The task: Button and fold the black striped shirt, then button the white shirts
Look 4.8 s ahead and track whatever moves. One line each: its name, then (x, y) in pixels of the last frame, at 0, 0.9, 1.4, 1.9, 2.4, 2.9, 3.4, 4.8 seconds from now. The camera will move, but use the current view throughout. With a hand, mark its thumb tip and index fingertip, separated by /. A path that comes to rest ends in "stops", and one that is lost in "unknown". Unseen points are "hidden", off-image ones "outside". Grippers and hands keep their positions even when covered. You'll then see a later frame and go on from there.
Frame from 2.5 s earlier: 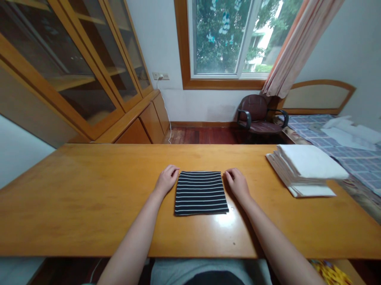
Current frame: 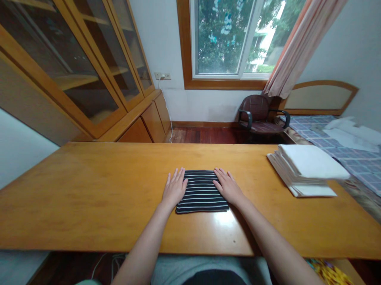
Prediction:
black striped shirt: (202, 191) (202, 191) (208, 186) (211, 189) (211, 189) (211, 190) (208, 191) (207, 182)
left hand: (187, 179)/(185, 169) (182, 178)/(181, 170) (176, 178)/(178, 172) (183, 181)/(185, 174) (186, 183)/(188, 175) (198, 186)/(192, 172) (196, 183)/(185, 169) (188, 185)/(189, 177)
right hand: (214, 182)/(213, 171) (203, 178)/(204, 171) (215, 171)/(221, 174) (222, 190)/(225, 184) (224, 182)/(227, 172) (221, 185)/(223, 173) (218, 184)/(223, 171) (221, 181)/(228, 175)

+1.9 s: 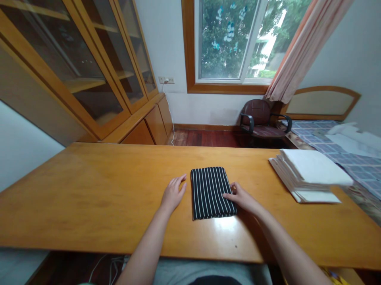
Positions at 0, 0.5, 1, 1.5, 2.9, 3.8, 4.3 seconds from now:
black striped shirt: (213, 192) (212, 192) (213, 193) (210, 194) (209, 185) (202, 183) (202, 183)
left hand: (185, 184)/(187, 176) (188, 185)/(189, 177) (200, 189)/(194, 175) (198, 186)/(187, 172) (190, 188)/(191, 180) (177, 193)/(190, 184) (185, 201)/(191, 197)
right hand: (224, 194)/(227, 187) (226, 185)/(229, 176) (222, 188)/(225, 176) (220, 187)/(225, 175) (222, 185)/(230, 178) (221, 185)/(225, 189) (220, 184)/(223, 183)

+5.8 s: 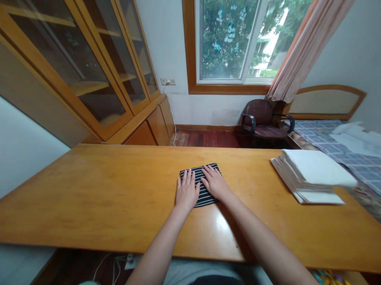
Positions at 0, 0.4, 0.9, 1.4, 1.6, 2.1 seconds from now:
black striped shirt: (201, 185) (201, 185) (203, 185) (203, 188) (203, 188) (210, 189)
left hand: (199, 183)/(197, 171) (190, 184)/(186, 174) (185, 180)/(179, 171) (190, 180)/(179, 172) (193, 183)/(178, 168) (199, 184)/(186, 165)
right hand: (202, 179)/(200, 170) (214, 178)/(214, 169) (221, 180)/(220, 172) (219, 186)/(218, 178) (219, 189)/(219, 178) (230, 183)/(232, 176)

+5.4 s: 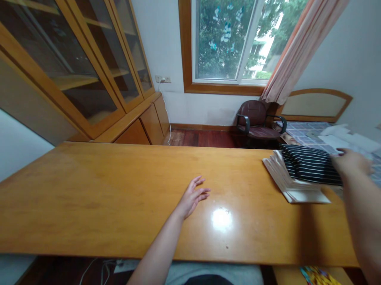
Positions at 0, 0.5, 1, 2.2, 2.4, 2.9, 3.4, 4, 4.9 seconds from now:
left hand: (204, 189)/(201, 178) (203, 190)/(202, 182) (203, 190)/(202, 183) (195, 205)/(198, 184) stops

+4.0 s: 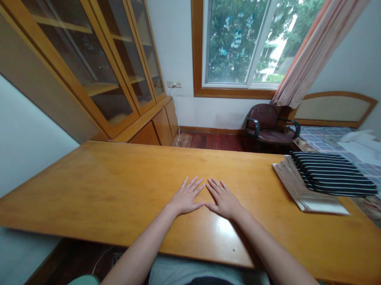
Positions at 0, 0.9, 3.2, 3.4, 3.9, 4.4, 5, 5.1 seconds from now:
black striped shirt: (333, 173) (333, 173) (333, 173) (333, 173) (333, 173) (331, 173) (295, 165) (280, 170)

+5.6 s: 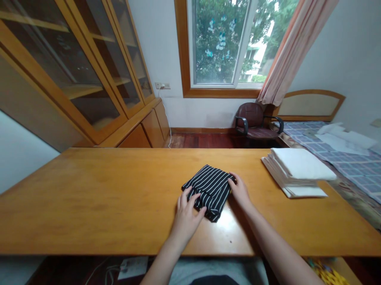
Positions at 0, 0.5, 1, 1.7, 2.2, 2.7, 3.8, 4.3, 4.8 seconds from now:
black striped shirt: (208, 191) (213, 190) (201, 192) (205, 183) (204, 185) (212, 192) (202, 179) (200, 179) (220, 180)
left hand: (201, 206)/(200, 194) (197, 187)/(205, 180) (170, 174)/(171, 175) (185, 196)/(188, 191) (190, 205)/(189, 191) (188, 194)/(182, 184) (171, 176)/(173, 173) (181, 200)/(184, 187) (177, 197)/(180, 200)
right hand: (228, 177)/(228, 173) (220, 198)/(224, 187) (232, 183)/(230, 181) (203, 197)/(200, 188) (210, 185)/(207, 182) (225, 177)/(221, 178) (218, 189)/(216, 185) (220, 187)/(218, 189) unknown

